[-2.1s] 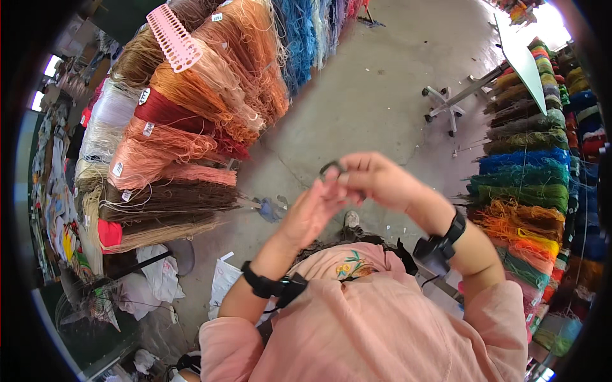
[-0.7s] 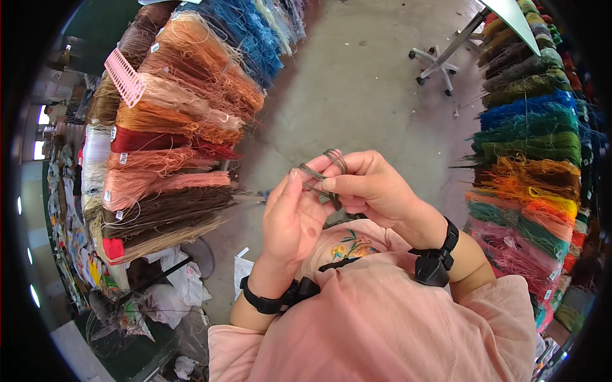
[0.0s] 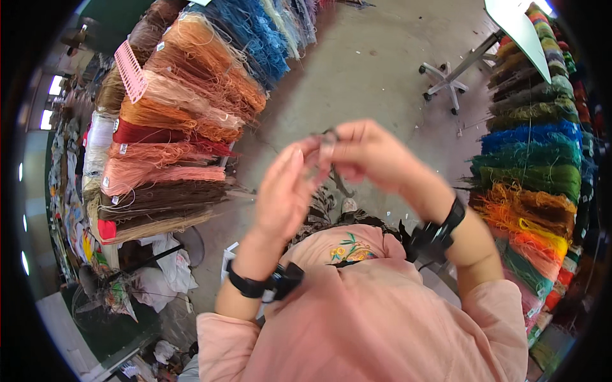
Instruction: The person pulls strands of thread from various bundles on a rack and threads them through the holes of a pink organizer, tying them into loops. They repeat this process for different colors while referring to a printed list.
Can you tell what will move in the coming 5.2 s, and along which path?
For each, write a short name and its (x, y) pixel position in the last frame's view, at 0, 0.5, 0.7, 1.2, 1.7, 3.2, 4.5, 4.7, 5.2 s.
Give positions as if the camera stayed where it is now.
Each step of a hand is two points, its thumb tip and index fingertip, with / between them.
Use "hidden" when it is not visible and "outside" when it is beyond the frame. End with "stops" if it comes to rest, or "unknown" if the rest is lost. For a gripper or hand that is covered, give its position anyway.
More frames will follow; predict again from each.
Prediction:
dark green thread bundle: (331, 158) (272, 32) (233, 31) (195, 80) (190, 13) hidden (143, 120) (144, 121) (139, 119)
left hand: (292, 147)/(315, 137) (269, 43)/(275, 26) (232, 36)/(240, 41) (190, 72)/(194, 79) (149, 101)/(153, 100) (148, 110)/(144, 104) (148, 145)/(149, 134) (147, 144)/(153, 131) (140, 141)/(132, 133)
right hand: (328, 148)/(325, 153) (273, 36)/(279, 40) (235, 24)/(242, 26) (195, 71)/(191, 77) outside (142, 102)/(135, 105) (142, 95)/(132, 106) stops

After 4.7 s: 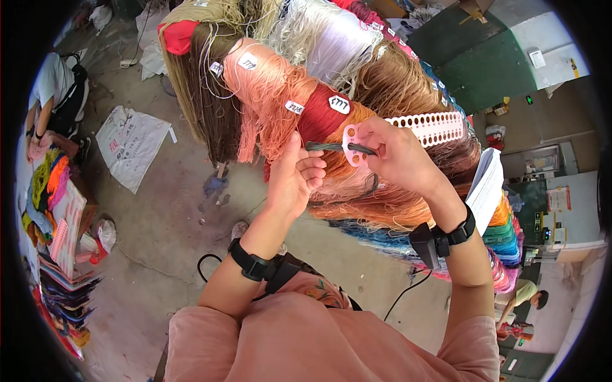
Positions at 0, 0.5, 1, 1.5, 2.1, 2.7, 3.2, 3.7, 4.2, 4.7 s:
dark green thread bundle: (335, 147) (342, 154) (282, 165) (240, 183) (273, 146) (319, 147) (318, 141) (320, 137) (317, 134) (331, 149)
left hand: (300, 141)/(317, 151) (306, 165)/(323, 145) (204, 178)/(204, 195) (129, 222)/(151, 233) (210, 173)/(217, 167) (320, 148)/(323, 146) (317, 150)/(316, 149) (316, 144)/(314, 139) (324, 150)/(323, 146) (295, 146)/(289, 155)
right hand: (374, 156)/(365, 135) (374, 157)/(364, 137) (354, 155)/(356, 133) (345, 161)/(344, 130) (348, 166)/(347, 136) (344, 159)/(339, 143) (348, 145)/(347, 142) (348, 148)/(346, 139) (345, 148)/(347, 142) (369, 155)/(377, 149)

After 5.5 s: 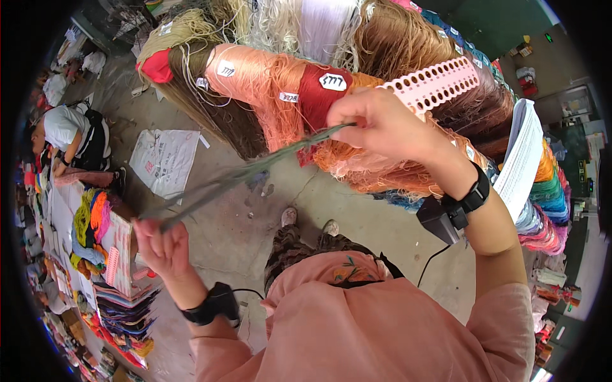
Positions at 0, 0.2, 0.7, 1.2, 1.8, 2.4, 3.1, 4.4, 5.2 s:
dark green thread bundle: (253, 169) (276, 137) (329, 117) (329, 133) (226, 193) (240, 132) hidden hidden (348, 112)
pink perforated thread organizer: (413, 93) (413, 94) (412, 92) (418, 95) (410, 103) (392, 85) (365, 82) (361, 88) (475, 127)
left hand: (139, 221)/(156, 240) (207, 169)/(216, 180) (324, 129)/(325, 130) (254, 149)/(262, 171) (112, 277)/(118, 286) (266, 139)/(268, 128) (289, 102)/(289, 104) (290, 114)/(294, 109) (420, 102)/(414, 95)
right hand: (341, 135)/(343, 131) (338, 126)/(342, 129) (342, 123)/(346, 125) (369, 63)/(357, 97) (337, 146)/(323, 113) (314, 137)/(310, 119) (432, 376)/outside (462, 263)/(457, 257) (511, 155)/(521, 111)

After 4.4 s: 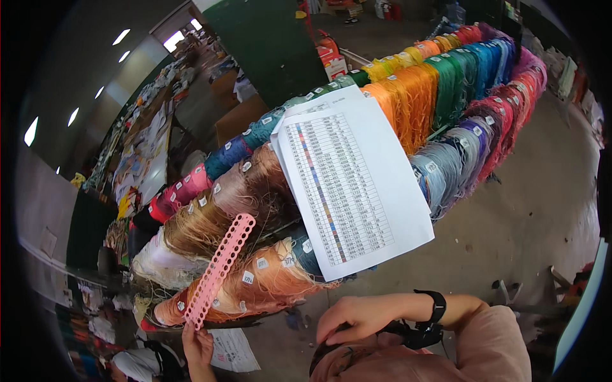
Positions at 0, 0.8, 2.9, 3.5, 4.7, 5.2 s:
dark green thread bundle: hidden (217, 292) (231, 290) stops
pink perforated thread organizer: (216, 272) (217, 259) (229, 203) (195, 269) (179, 277) (179, 277)
bright pink thread strand: hidden hidden (128, 221) hidden (163, 344) (172, 318)
left hand: (191, 323)/(193, 318) (187, 300)/(195, 288) (100, 249)/(101, 247) outside (193, 373)/(199, 369) (216, 357)/(220, 354)
right hand: (333, 344)/(325, 342) (265, 239)/(218, 216) (247, 202)/(226, 181) (200, 238)/(180, 247) unknown

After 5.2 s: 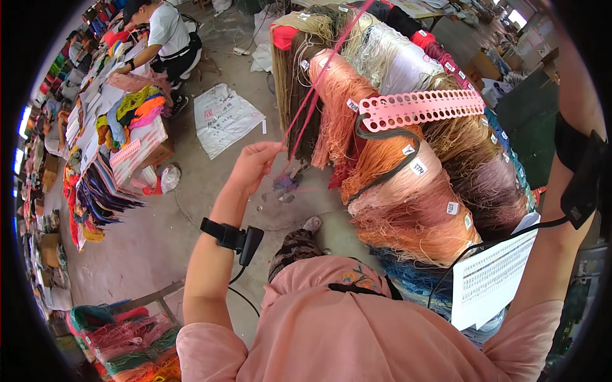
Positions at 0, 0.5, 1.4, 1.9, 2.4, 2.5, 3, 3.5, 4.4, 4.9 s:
pink perforated thread organizer: (425, 107) (425, 107) (427, 108) (426, 107) (428, 107) (429, 109) (401, 138) (404, 138) (382, 89) (385, 106)
bright pink thread strand: (322, 74) (339, 91) (371, 128) (371, 128) (367, 128) (369, 129) (347, 123) (323, 119) (374, 72) (401, 50)
left hand: (279, 145)/(284, 149) (342, 175)/(349, 173) (363, 137)/(373, 132) (353, 134)/(361, 134) (363, 136)/(373, 129) (370, 140)/(373, 135) (280, 124)/(288, 132) (240, 104)/(258, 89) (253, 139)/(259, 127) (390, 81)/(385, 87)

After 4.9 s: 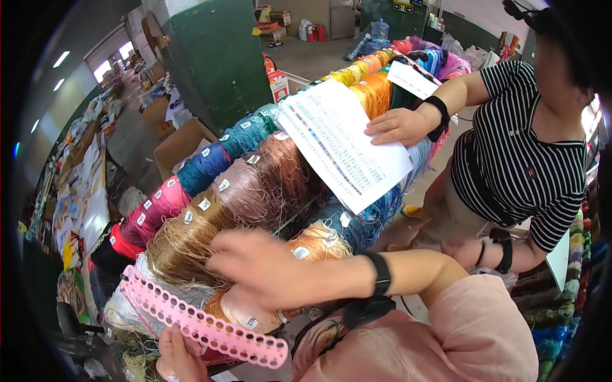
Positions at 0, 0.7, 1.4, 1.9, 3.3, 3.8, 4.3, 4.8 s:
dark green thread bundle: hidden hidden hidden hidden hidden (408, 299) outside outside
pink perforated thread organizer: (196, 325) (198, 322) (194, 326) (197, 315) (479, 266) (404, 349) outside outside
printed paper list: (342, 145) (342, 145) (337, 139) (342, 136) (501, 261) (444, 306) outside outside
bright pink thread strand: (139, 313) (150, 310) hidden hidden hidden (433, 306) outside hidden
left hand: (173, 327)/(179, 332) (180, 336)/(173, 330) (185, 339)/(178, 335) (183, 319)/(179, 314) (472, 276)/(472, 270) (395, 360)/(396, 353) outside outside
right hand: (243, 281)/(220, 256) (335, 207)/(336, 171) (337, 209)/(336, 177) (346, 199)/(349, 194) (513, 287)/(513, 281) (449, 297)/(443, 297) outside outside

